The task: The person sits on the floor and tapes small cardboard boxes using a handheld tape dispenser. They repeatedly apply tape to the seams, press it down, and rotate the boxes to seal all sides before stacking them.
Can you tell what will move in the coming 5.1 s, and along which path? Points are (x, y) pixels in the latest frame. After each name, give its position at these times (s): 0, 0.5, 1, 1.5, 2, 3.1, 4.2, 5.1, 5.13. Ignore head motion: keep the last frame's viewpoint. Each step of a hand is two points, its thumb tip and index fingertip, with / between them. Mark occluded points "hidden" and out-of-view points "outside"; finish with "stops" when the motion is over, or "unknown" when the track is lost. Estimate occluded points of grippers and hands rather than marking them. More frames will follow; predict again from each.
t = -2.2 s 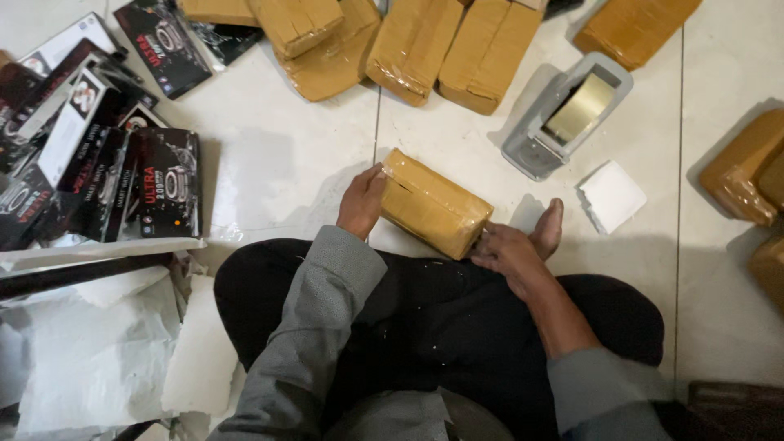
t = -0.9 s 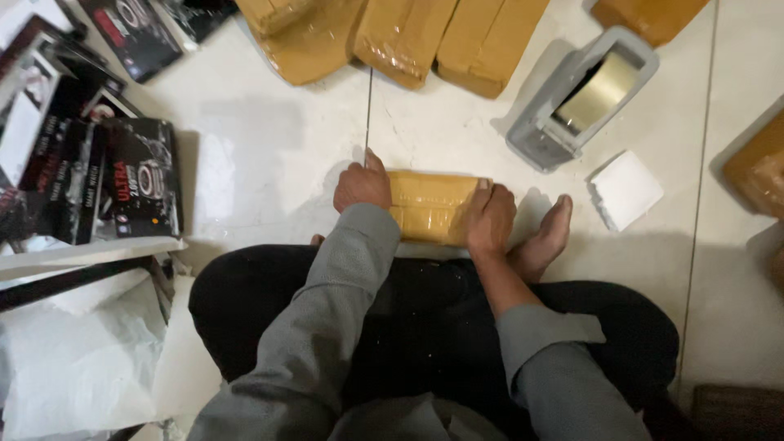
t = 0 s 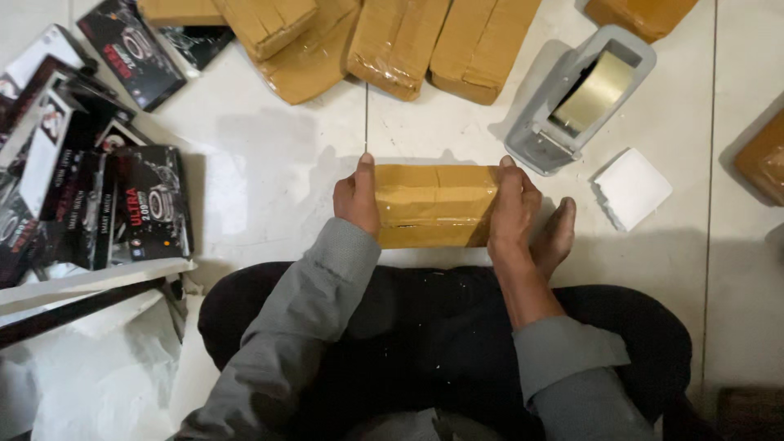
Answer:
small brown taped cardboard box: (435, 206) (461, 205) (430, 166) (436, 168) (437, 187) (408, 170) (397, 176) stops
left hand: (366, 152)/(379, 191) (465, 241)/(435, 166) (432, 155)/(410, 158) (441, 173)/(406, 156) (394, 157)/(372, 163) (421, 181)/(433, 157) (551, 179)/(561, 156) (563, 156)/(543, 158) (563, 157)/(543, 159)
right hand: (511, 162)/(500, 164) (515, 158)/(504, 165) (474, 169)/(476, 155) (473, 153)/(461, 171) (505, 166)/(501, 171) (481, 185)/(477, 172) (565, 154)/(560, 156) (533, 173)/(531, 178) (533, 173)/(531, 177)

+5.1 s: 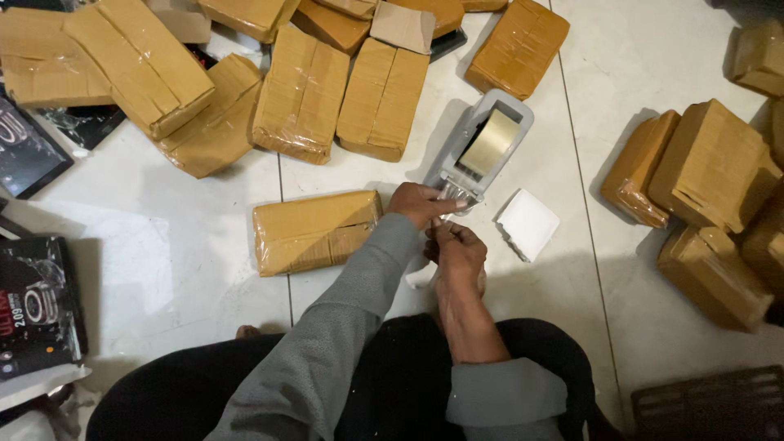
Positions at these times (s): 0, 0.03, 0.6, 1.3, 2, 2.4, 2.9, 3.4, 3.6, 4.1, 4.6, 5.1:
small brown taped cardboard box: (317, 232) (317, 232) (317, 232) (309, 234) (309, 235) (313, 234) (331, 235) (332, 234) (332, 234) (335, 238) (336, 251) (335, 249)
left hand: (461, 204)/(447, 205) (461, 205)/(447, 206) (420, 225)/(416, 221) (322, 253)/(315, 236) (345, 232)/(344, 224) (340, 215)/(340, 206) (344, 218)/(342, 206) (340, 216)/(339, 194) (334, 215)/(316, 184) (346, 204)/(321, 204) (319, 262)/(270, 230) (326, 307)/(275, 254)
right hand: (438, 222)/(438, 226) (439, 222)/(438, 225) (425, 250)/(436, 243) (346, 255)/(354, 219) (336, 260)/(369, 249) (338, 241)/(387, 218) (356, 242)/(403, 212) (355, 237)/(405, 205) (355, 233)/(405, 212) (363, 239)/(379, 227) (349, 238)/(354, 207) (306, 208)/(324, 191)

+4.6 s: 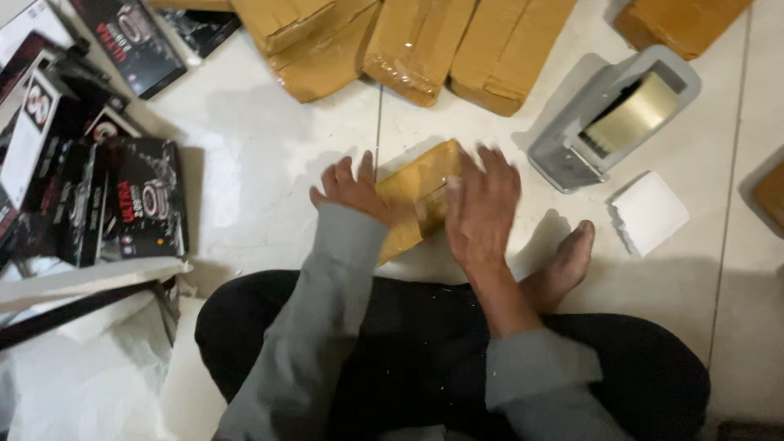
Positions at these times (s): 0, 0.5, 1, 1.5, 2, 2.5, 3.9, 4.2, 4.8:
small brown taped cardboard box: (414, 200) (406, 199) (417, 189) (428, 185) (425, 183) (429, 179) (430, 179) (432, 178) (440, 173)
left hand: (407, 208)/(363, 164) (407, 255)/(364, 190) (413, 249)/(363, 181) (408, 250)/(368, 179) (411, 244)/(368, 181) (416, 241)/(371, 171) (416, 238)/(376, 176) (419, 244)/(378, 176) (422, 242)/(376, 170)
right hand: (452, 189)/(464, 156) (407, 147)/(428, 132) (440, 134)/(456, 138) (489, 113)/(477, 140) (393, 187)/(426, 135) (406, 195)/(407, 140) (456, 211)/(448, 155) (452, 213)/(453, 156) (471, 223)/(518, 178)

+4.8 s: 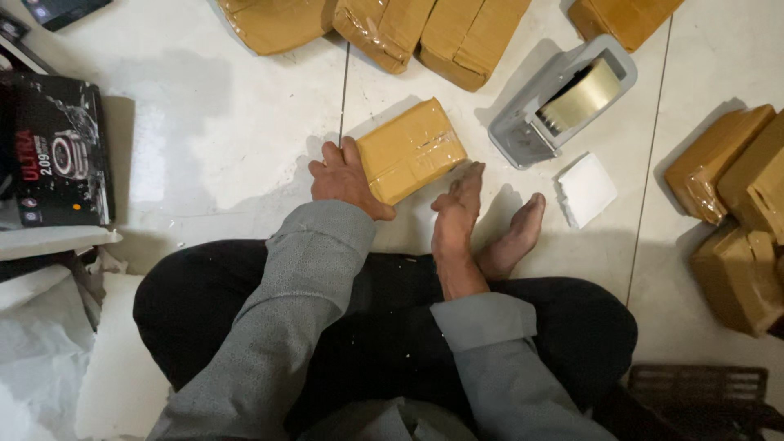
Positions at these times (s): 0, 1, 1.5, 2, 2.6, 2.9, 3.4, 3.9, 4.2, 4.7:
small brown taped cardboard box: (405, 152) (420, 163) (425, 202) (429, 208) (422, 208) (423, 202) (428, 205) (432, 196) (429, 185) (428, 203)
left hand: (389, 221)/(342, 145) (392, 178)/(364, 184) (431, 212)/(397, 166) (421, 161)/(394, 138) (417, 242)/(411, 154) (427, 244)/(426, 166) (448, 251)/(440, 160) (457, 237)/(435, 123) (449, 192)/(414, 129) (427, 185)/(398, 130)
right hand: (436, 203)/(479, 160) (429, 191)/(444, 162) (456, 220)/(465, 186) (456, 189)/(451, 170) (426, 238)/(450, 185) (425, 229)/(457, 171) (418, 229)/(454, 170) (428, 225)/(464, 175) (425, 215)/(465, 172) (406, 214)/(465, 166)

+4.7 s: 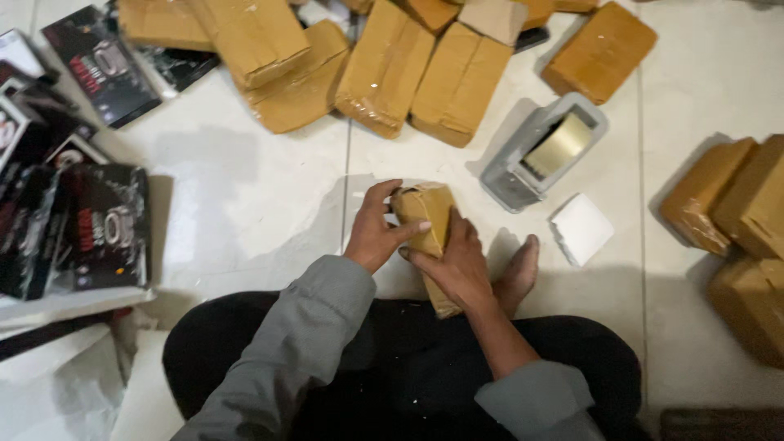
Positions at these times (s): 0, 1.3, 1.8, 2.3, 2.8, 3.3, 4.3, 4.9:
small brown taped cardboard box: (432, 243) (369, 181) (369, 181) (369, 181) (369, 181) (340, 175) (381, 246) (380, 247)
left hand: (425, 225)/(397, 180) (507, 236)/(508, 193) (503, 220)/(513, 214) (534, 196)/(508, 198) (492, 203)/(473, 208) (412, 191)/(347, 118) (397, 254)/(401, 239) (399, 254)/(405, 238)
right hand: (409, 252)/(459, 206) (536, 175)/(537, 183) (518, 204)/(515, 204) (508, 208)/(508, 211) (482, 218)/(486, 217) (485, 206)/(497, 184) (462, 255)/(454, 190) (455, 255)/(449, 193)

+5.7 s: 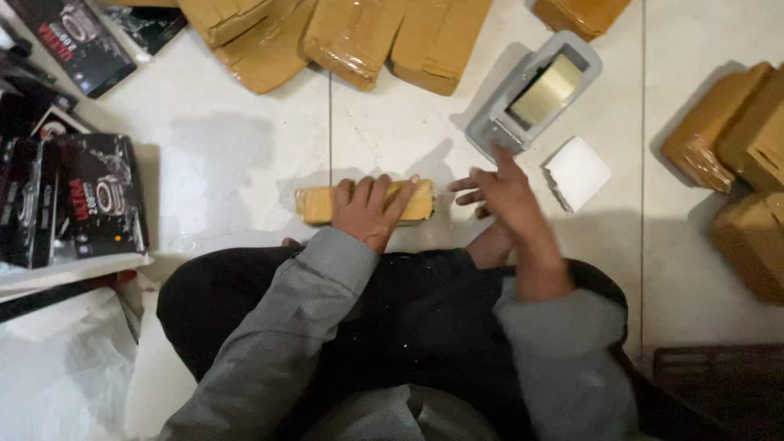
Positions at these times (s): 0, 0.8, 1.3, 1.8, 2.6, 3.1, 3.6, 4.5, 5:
small brown taped cardboard box: (365, 202) (420, 181) (429, 285) (426, 322) (427, 326) (435, 314) (454, 284) (446, 283) (427, 277)
left hand: (380, 214)/(410, 179) (432, 206)/(409, 139) (455, 275)/(398, 189) (447, 309)/(410, 233) (436, 262)/(426, 257) (424, 264)/(407, 234) (458, 317)/(442, 277) (445, 302)/(443, 240) (406, 295)/(432, 252)
right hand: (474, 173)/(495, 144) (436, 170)/(445, 151) (440, 233)/(435, 199) (429, 278)/(432, 233) (440, 270)/(444, 263) (465, 274)/(471, 250) (495, 322)/(479, 253) (498, 303)/(466, 298) (490, 285)/(443, 277)

